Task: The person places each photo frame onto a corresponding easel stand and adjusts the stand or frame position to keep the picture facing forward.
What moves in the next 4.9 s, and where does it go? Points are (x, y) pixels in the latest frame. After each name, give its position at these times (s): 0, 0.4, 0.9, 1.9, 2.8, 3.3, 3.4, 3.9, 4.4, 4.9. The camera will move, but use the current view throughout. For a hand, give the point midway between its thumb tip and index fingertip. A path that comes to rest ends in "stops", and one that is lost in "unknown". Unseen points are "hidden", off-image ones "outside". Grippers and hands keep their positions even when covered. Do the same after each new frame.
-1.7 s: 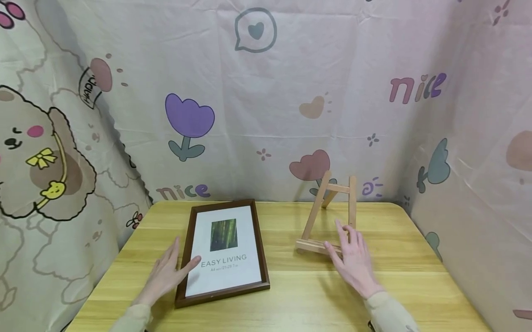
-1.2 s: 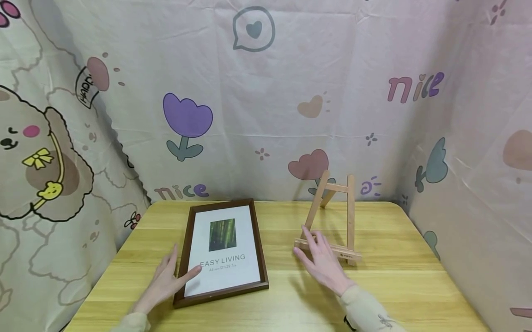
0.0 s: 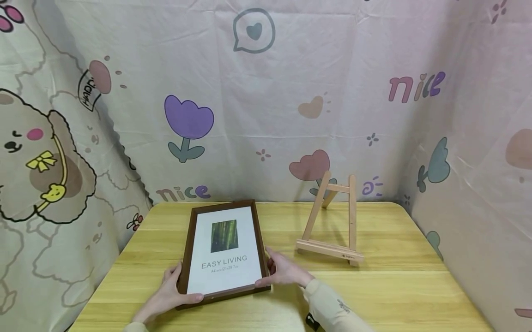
brown wooden photo frame: (224, 250) (224, 250) (224, 251) (224, 250) (223, 249) (223, 247) (223, 246) (223, 243) (223, 238) (224, 229)

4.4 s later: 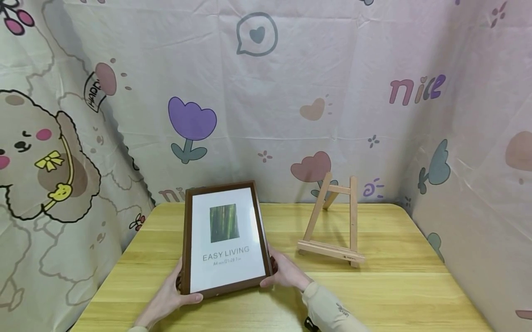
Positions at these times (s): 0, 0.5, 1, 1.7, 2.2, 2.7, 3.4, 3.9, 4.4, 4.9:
brown wooden photo frame: (225, 238) (227, 229) (231, 223) (239, 216) (248, 212) (258, 209) (273, 204) (282, 202) (294, 201) (304, 199)
left hand: (185, 278) (184, 272) (188, 266) (198, 256) (208, 252) (218, 249) (231, 243) (240, 240) (253, 238) (262, 234)
right hand: (257, 265) (258, 258) (263, 255) (273, 251) (283, 249) (294, 249) (308, 248) (317, 246) (330, 246) (339, 245)

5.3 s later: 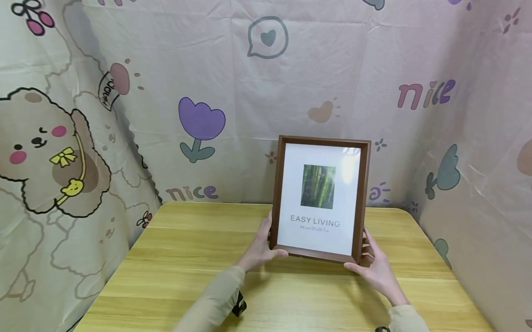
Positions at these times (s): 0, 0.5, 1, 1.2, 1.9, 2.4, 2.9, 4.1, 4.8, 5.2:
brown wooden photo frame: (318, 199) (328, 198) (337, 199) (338, 199) (343, 199) stops
left hand: (276, 233) (285, 230) (292, 229) (294, 229) (299, 226) (299, 225) (299, 226) (299, 228) stops
right hand: (352, 247) (360, 246) (368, 247) (370, 248) (372, 248) (367, 248) stops

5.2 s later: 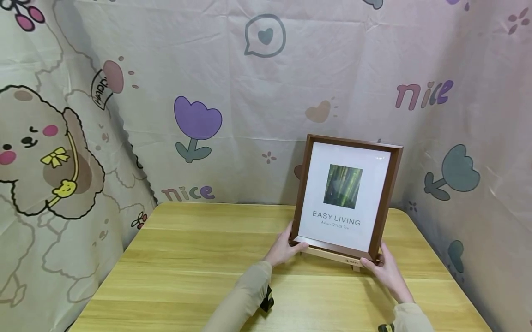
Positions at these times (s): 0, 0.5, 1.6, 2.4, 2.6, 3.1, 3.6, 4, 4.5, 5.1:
brown wooden photo frame: (342, 198) (341, 198) (335, 197) (330, 196) (329, 196) (325, 195) (321, 195) (318, 195) (316, 195) (312, 194)
light wooden easel stand: (332, 255) (330, 255) (325, 255) (322, 254) (320, 254) (318, 254) (315, 254) (313, 253) (310, 253) (307, 253)
left hand: (298, 232) (295, 232) (289, 233) (286, 232) (284, 232) (282, 231) (279, 231) (279, 231) (277, 231) (270, 233)
right hand: (364, 250) (363, 249) (358, 248) (353, 247) (352, 246) (351, 244) (348, 243) (345, 242) (343, 242) (339, 241)

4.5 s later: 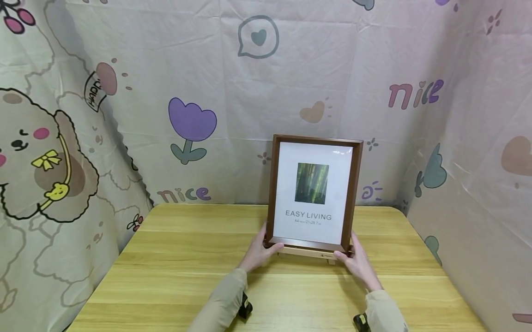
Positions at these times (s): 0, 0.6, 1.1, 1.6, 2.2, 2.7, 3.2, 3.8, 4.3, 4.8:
brown wooden photo frame: (311, 195) (307, 194) (304, 193) (300, 194) (297, 194) (293, 193) (290, 193) (287, 194) stops
light wooden easel stand: (306, 253) (303, 253) (300, 252) (297, 253) (294, 253) (292, 253) (289, 252) (287, 252) stops
left hand: (272, 231) (266, 233) (263, 233) (261, 233) (257, 234) (254, 234) (252, 234) (249, 235) stops
right hand: (338, 241) (334, 240) (332, 240) (329, 239) (325, 239) (323, 239) (320, 238) (315, 237) stops

